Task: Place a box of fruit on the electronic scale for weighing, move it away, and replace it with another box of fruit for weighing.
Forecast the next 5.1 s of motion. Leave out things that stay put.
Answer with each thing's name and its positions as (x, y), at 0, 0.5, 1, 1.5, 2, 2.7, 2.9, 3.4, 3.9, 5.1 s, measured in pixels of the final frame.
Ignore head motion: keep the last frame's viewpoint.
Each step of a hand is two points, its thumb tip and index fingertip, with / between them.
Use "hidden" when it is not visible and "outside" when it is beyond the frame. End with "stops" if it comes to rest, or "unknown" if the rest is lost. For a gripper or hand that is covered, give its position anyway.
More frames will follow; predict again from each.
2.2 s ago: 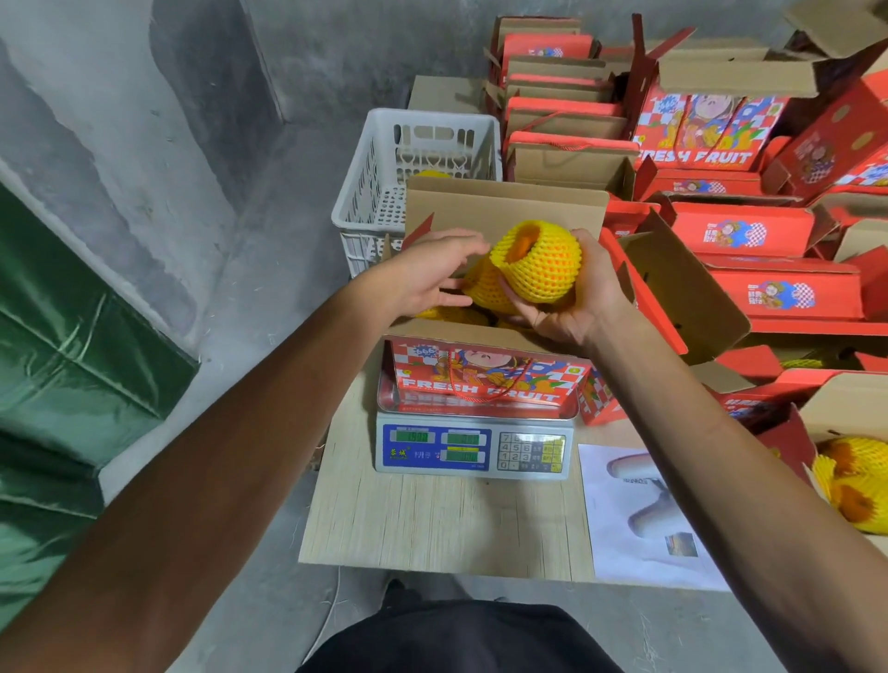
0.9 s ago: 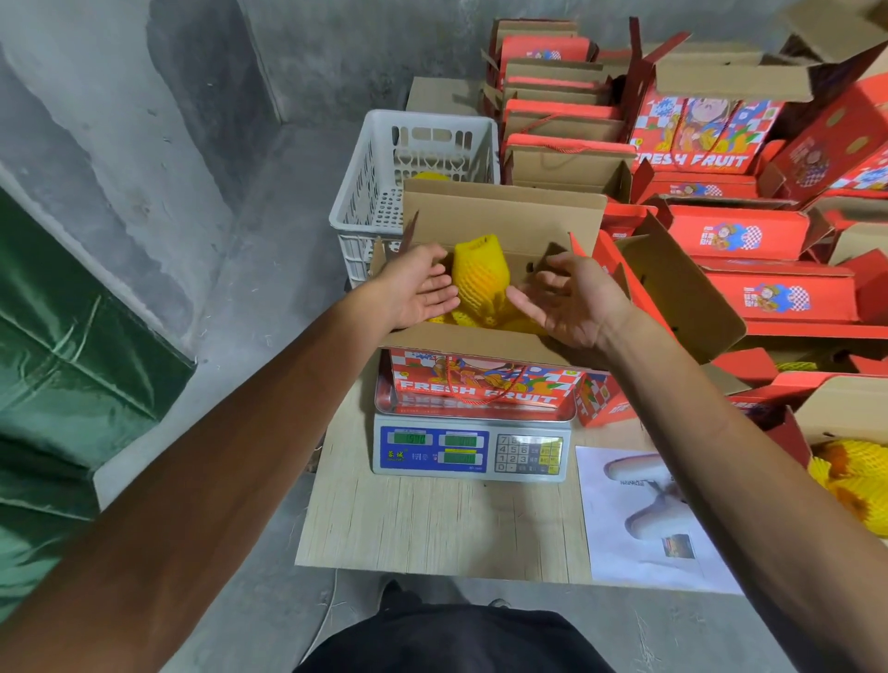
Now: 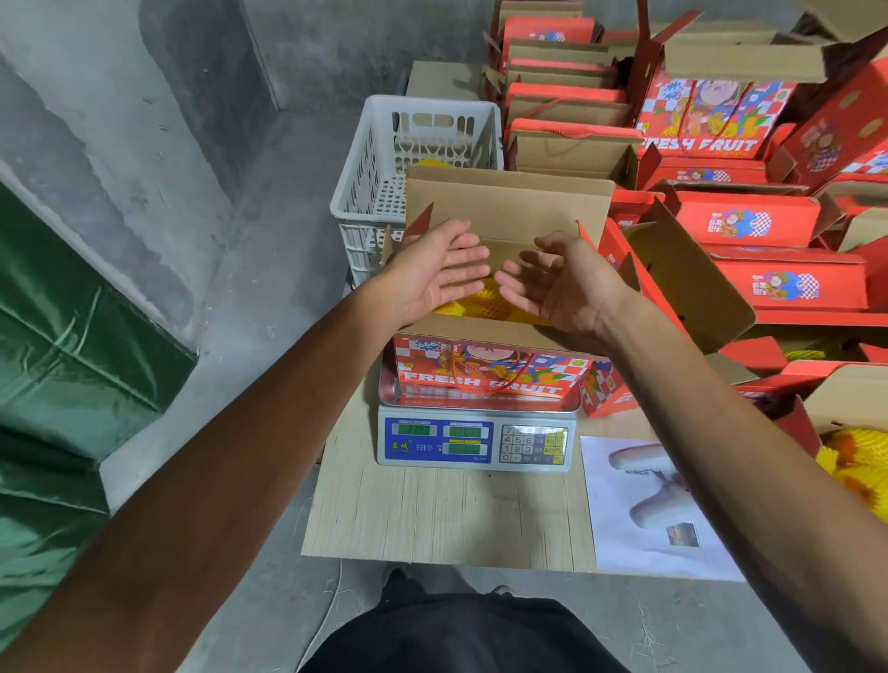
fruit in yellow foam net: (431, 164) (431, 164) (431, 164) (431, 164) (431, 164) (428, 182) (436, 192) (452, 163) (477, 133) (502, 303)
left hand: (468, 227)/(478, 246) (483, 204)/(492, 223) (459, 131)/(462, 139) (425, 108)/(427, 116) (413, 156)/(414, 157) (414, 174)/(411, 164) (418, 189)/(411, 170) (468, 172)/(457, 139) (510, 155)/(491, 124) (513, 283)/(508, 281)
right hand: (530, 245)/(514, 255) (525, 226)/(515, 237) (495, 141)/(481, 146) (461, 118)/(454, 130) (441, 178)/(443, 163) (427, 195)/(435, 169) (417, 193)/(448, 188) (447, 133)/(460, 162) (479, 99)/(476, 136) (523, 273)/(526, 293)

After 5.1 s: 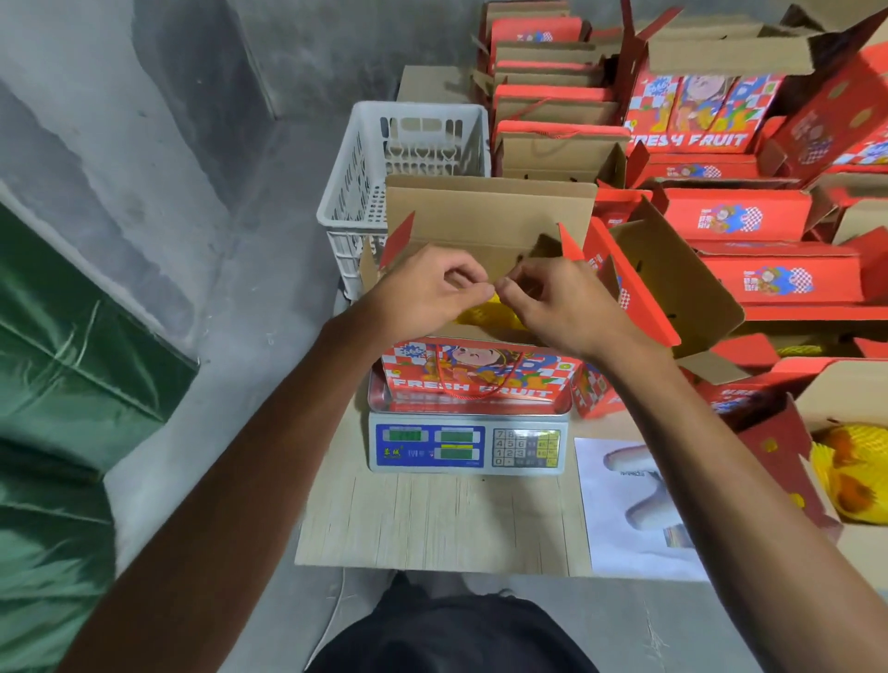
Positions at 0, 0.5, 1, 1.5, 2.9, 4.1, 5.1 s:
left hand: (491, 289)/(486, 287) (472, 288)/(478, 287) (464, 303)/(465, 303) (460, 312)/(457, 311) (455, 309)/(454, 307) (454, 313)/(454, 310) (460, 315)/(461, 310)
right hand: (501, 278)/(505, 298) (492, 289)/(490, 306) (490, 298)/(489, 312) (489, 303)/(494, 324) (493, 308)/(493, 332) (495, 310)/(494, 335) (502, 313)/(501, 319)

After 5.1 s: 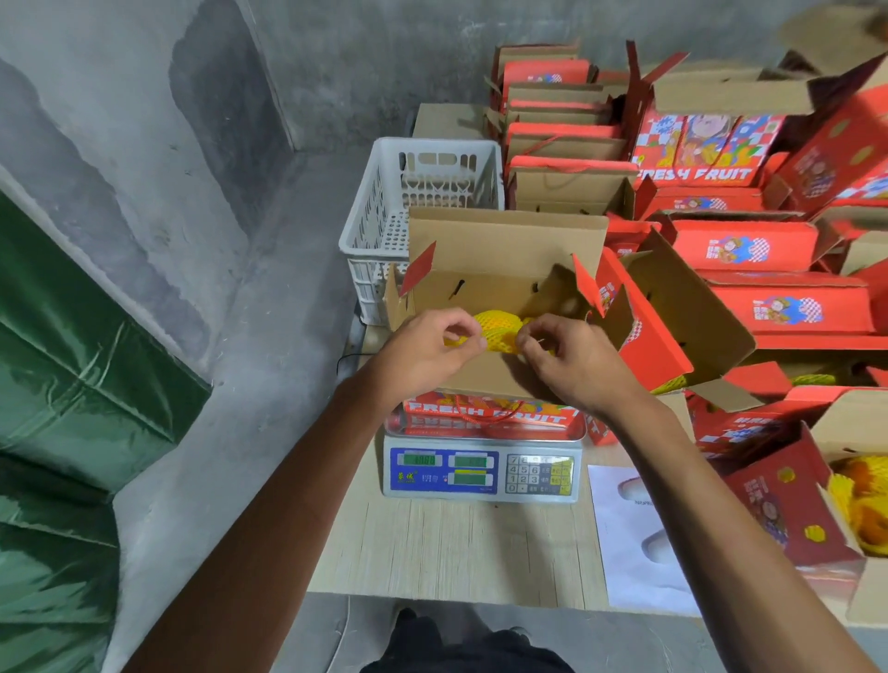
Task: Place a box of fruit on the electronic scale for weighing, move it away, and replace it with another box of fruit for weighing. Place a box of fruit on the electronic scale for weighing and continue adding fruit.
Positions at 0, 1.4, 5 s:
left hand: (481, 336)/(481, 332) (357, 324)/(387, 332) unknown
right hand: (522, 335)/(520, 341) (605, 368)/(591, 366) unknown

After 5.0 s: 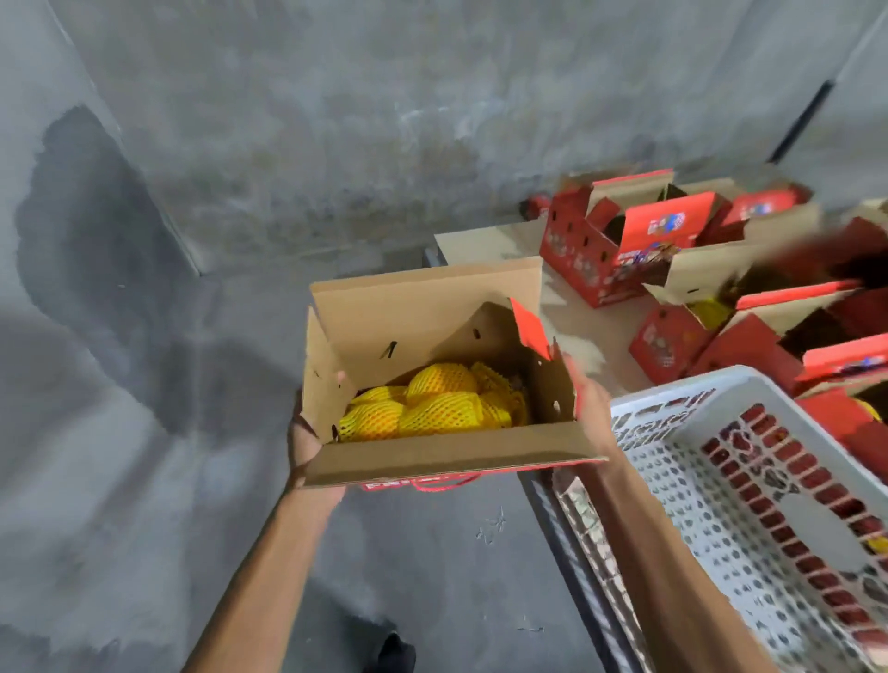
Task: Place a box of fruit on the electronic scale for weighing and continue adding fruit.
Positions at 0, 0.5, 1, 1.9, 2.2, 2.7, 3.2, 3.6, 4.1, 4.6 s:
red cardboard fruit box: hidden hidden (587, 283) (642, 299) (659, 294) (656, 289) (659, 266) stops

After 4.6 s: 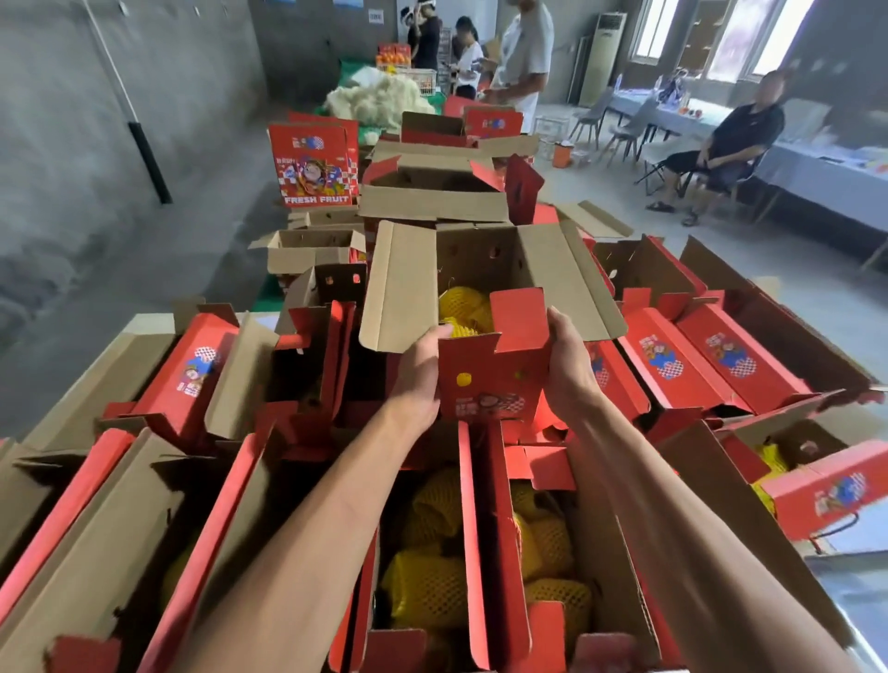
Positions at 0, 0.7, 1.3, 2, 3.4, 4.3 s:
red cardboard fruit box: (488, 333) (557, 379) outside outside outside outside
left hand: (450, 328)/(460, 336) (609, 549)/(569, 576) unknown
right hand: (550, 310)/(512, 319) (789, 431)/(685, 427) unknown

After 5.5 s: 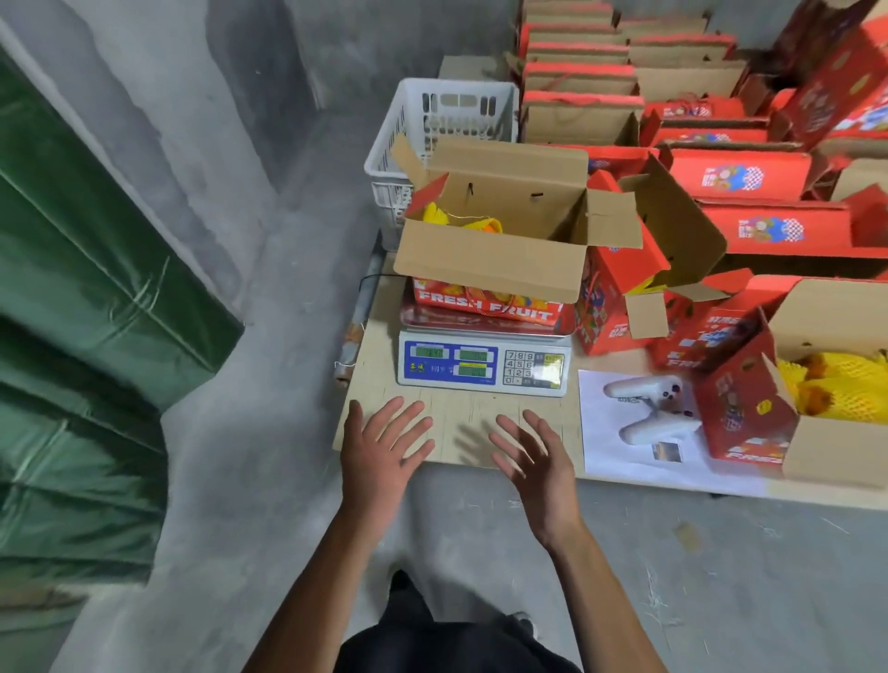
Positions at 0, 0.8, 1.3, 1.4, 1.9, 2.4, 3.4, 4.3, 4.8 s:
red cardboard fruit box: (499, 247) (499, 247) (499, 247) (498, 256) (495, 261) (498, 261) (479, 287) (482, 288) (493, 277)
left hand: (360, 400)/(404, 402) (437, 327)/(445, 322) (494, 228)/(498, 210) (496, 233)/(495, 220) (503, 215)/(483, 230) (476, 170)/(475, 167) (456, 162)/(449, 170) (439, 137)/(438, 141) (450, 202)/(447, 199)
right hand: (534, 423)/(520, 414) (581, 323)/(569, 321) (596, 224)/(601, 222) (590, 221)/(600, 224) (580, 195)/(585, 234) (602, 139)/(578, 149) (502, 163)/(495, 161) (520, 147)/(511, 154) (623, 140)/(580, 157)

